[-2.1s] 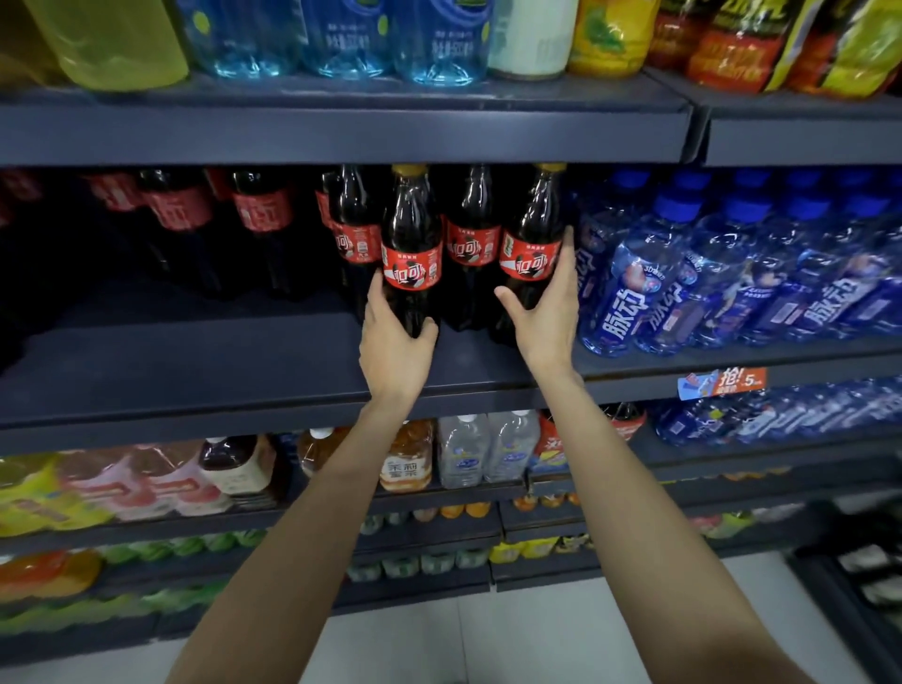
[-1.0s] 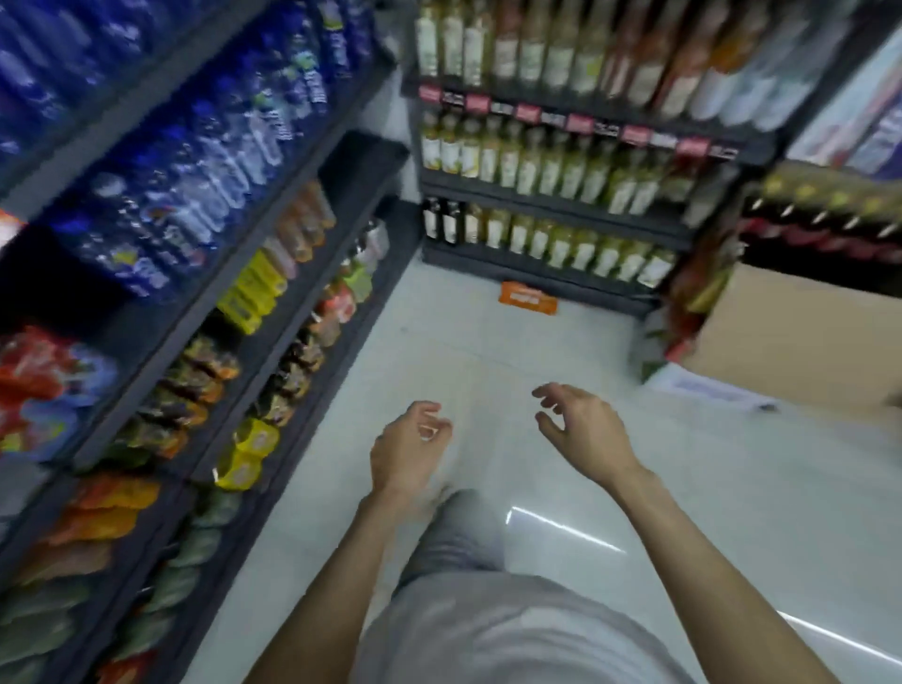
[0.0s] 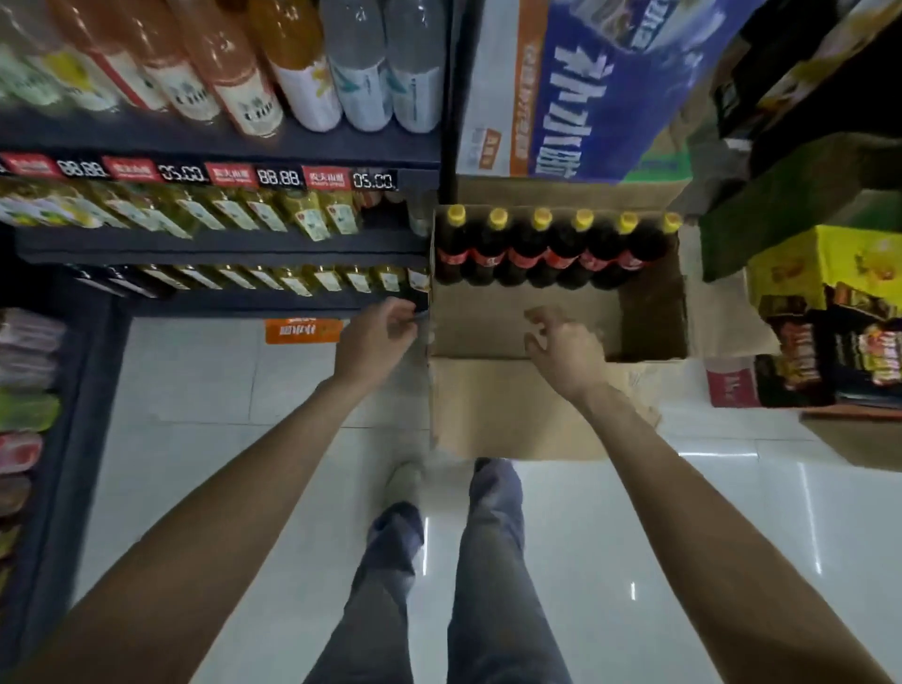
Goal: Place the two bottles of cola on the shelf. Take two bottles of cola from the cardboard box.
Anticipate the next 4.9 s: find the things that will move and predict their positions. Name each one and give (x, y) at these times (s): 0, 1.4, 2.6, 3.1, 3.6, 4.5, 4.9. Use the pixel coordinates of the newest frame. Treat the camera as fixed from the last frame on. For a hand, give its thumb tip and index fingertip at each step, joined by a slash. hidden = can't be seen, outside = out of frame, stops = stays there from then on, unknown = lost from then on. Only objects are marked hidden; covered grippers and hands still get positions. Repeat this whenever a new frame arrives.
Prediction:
cola bottle with yellow cap: (488, 251) (530, 245) hidden hidden hidden hidden hidden
left hand: (415, 322)/(413, 308) (476, 263)/(416, 229) unknown
right hand: (529, 339)/(528, 314) (500, 272)/(532, 221) unknown

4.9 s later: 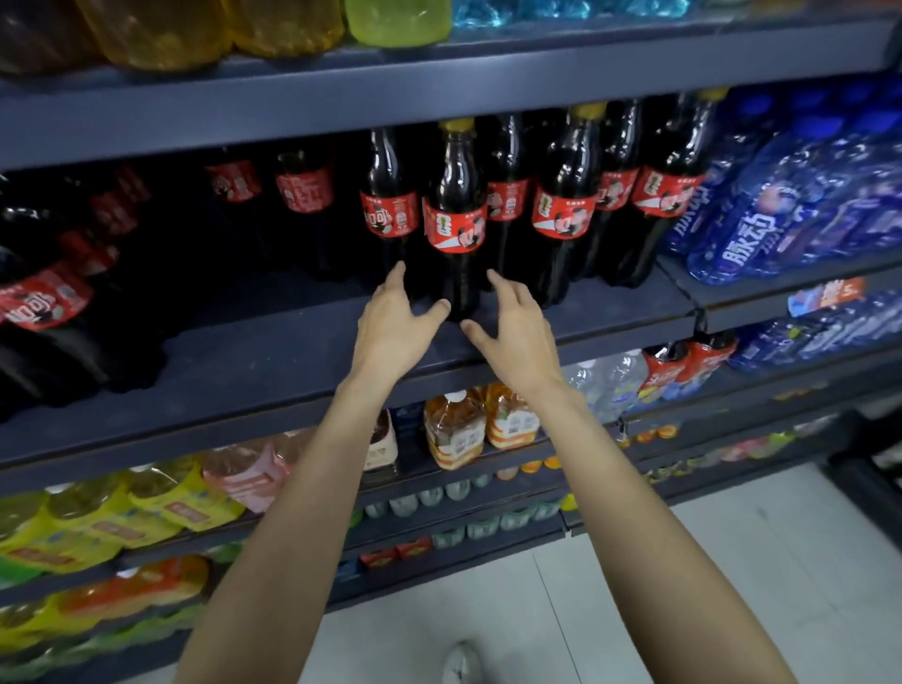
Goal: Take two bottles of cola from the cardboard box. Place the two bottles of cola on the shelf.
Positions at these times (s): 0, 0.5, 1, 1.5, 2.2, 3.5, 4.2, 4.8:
cola bottle with yellow cap: hidden hidden outside outside outside hidden outside (876, 510)
left hand: (445, 296)/(399, 256) (789, 574)/(795, 542) outside outside outside unknown
right hand: (466, 317)/(491, 267) (893, 621)/(880, 583) outside unknown

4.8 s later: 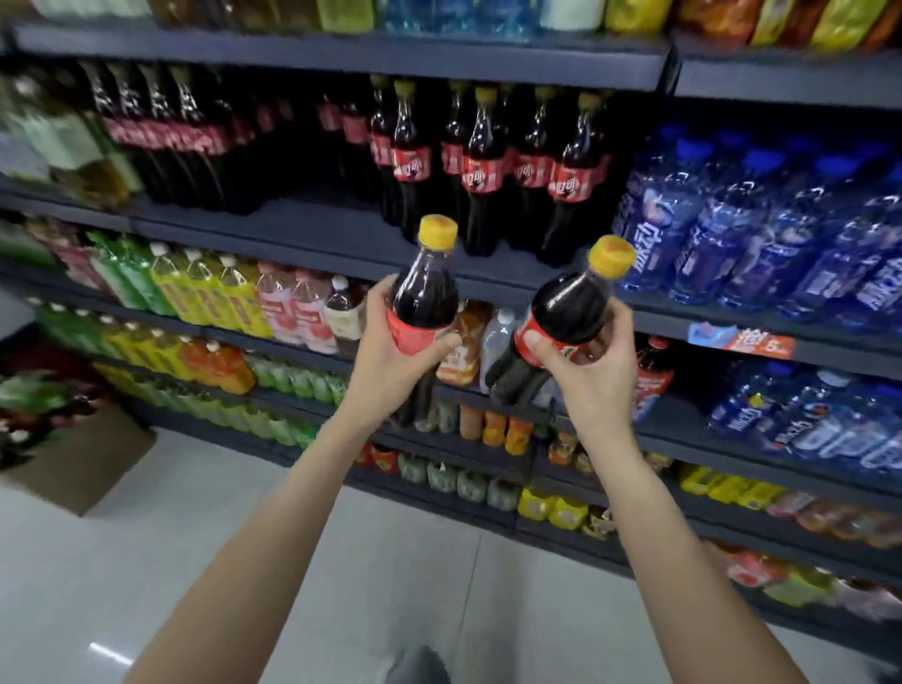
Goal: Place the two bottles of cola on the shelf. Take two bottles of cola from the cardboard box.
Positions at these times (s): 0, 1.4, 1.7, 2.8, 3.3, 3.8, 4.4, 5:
cola bottle with yellow cap: (421, 317) (451, 183) (449, 185) (462, 180) stops
cola bottle with yellow cap: (558, 327) (527, 188) stops
left hand: (457, 339)/(412, 284) (458, 214)/(419, 159) (450, 221)/(417, 167) (564, 421)/(578, 406) outside outside unknown
right hand: (526, 334)/(578, 296) (497, 226)/(551, 202) (497, 235)/(550, 204) (641, 484)/(646, 476) outside unknown

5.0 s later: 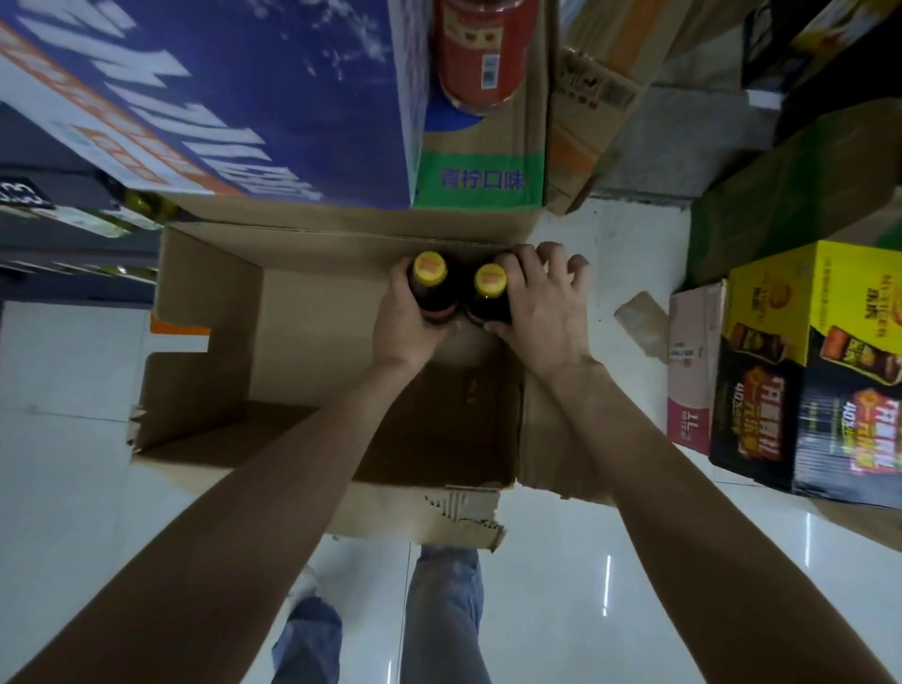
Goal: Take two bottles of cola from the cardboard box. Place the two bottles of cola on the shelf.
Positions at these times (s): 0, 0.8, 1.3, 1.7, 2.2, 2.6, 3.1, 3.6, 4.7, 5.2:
cola bottle with yellow cap: (434, 289) (214, 421) hidden hidden hidden hidden hidden hidden hidden hidden
cola bottle with yellow cap: (488, 296) (347, 374) outside outside hidden hidden hidden hidden hidden hidden
left hand: (463, 321)/(418, 269) (284, 450)/(205, 373) unknown
right hand: (495, 329)/(513, 267) (300, 423)/(337, 345) outside unknown

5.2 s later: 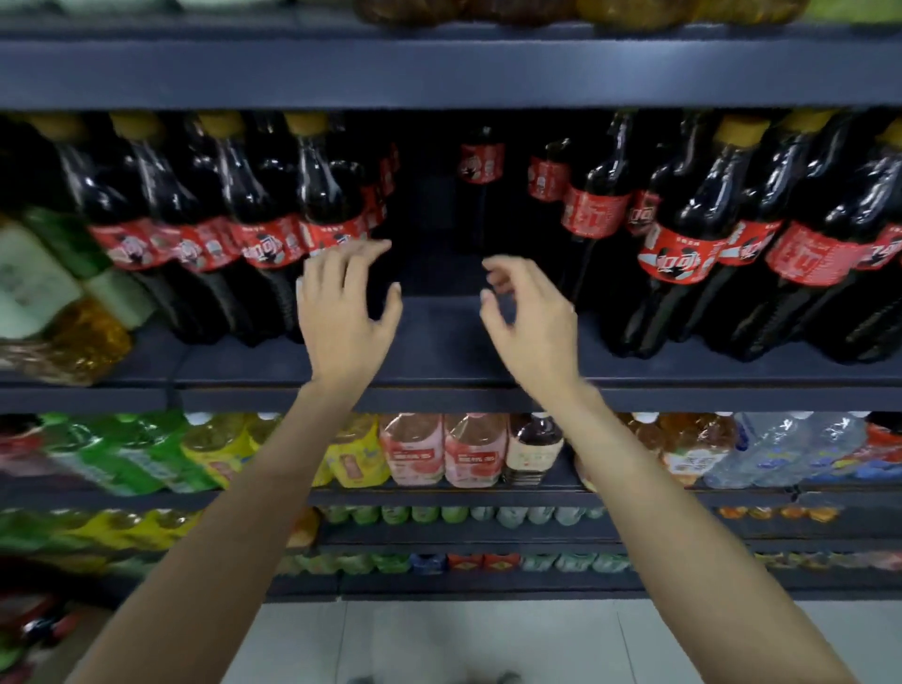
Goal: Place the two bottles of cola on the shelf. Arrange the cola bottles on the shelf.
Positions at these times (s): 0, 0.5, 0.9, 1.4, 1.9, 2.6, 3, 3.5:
cola bottle with yellow cap: (482, 166) (482, 162) (447, 159) (425, 158) (426, 160) (426, 160) hidden hidden
cola bottle with yellow cap: (548, 181) (548, 181) (548, 181) (548, 181) (548, 181) (497, 189) (428, 177) (429, 179)
left hand: (389, 275)/(378, 240) (368, 270)/(349, 228) (447, 264)/(434, 221) (440, 237)/(407, 210) (481, 245)/(471, 214) (486, 235)/(457, 195) (446, 261)/(406, 211) (453, 259)/(443, 222)
right hand: (488, 289)/(487, 264) (461, 217)/(455, 158) (436, 216)/(448, 135) (412, 210)/(454, 119) (517, 241)/(505, 223) (489, 243)/(520, 194) (423, 199)/(441, 171) (486, 226)/(493, 195)

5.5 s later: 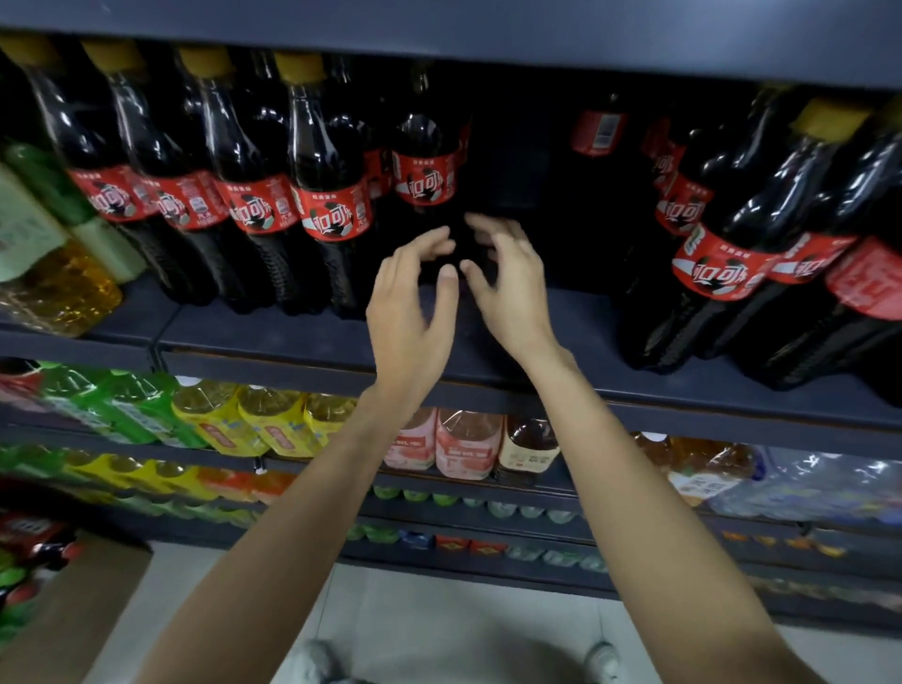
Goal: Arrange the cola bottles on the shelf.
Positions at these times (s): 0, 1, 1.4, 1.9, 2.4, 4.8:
cola bottle with yellow cap: (722, 265) (550, 250) (414, 211) (410, 210) (403, 212) (403, 212)
cola bottle with yellow cap: (599, 135) (599, 135) (599, 135) (599, 135) (595, 136) (504, 124)
left hand: (446, 260)/(442, 227) (553, 319)/(514, 255) (423, 289)/(371, 218) (413, 295)/(373, 231) (431, 280)/(395, 226) (523, 171)/(488, 139)
right hand: (461, 256)/(467, 216) (529, 303)/(581, 240) (391, 256)/(447, 201) (387, 261)/(445, 194) (547, 201)/(603, 157) unknown

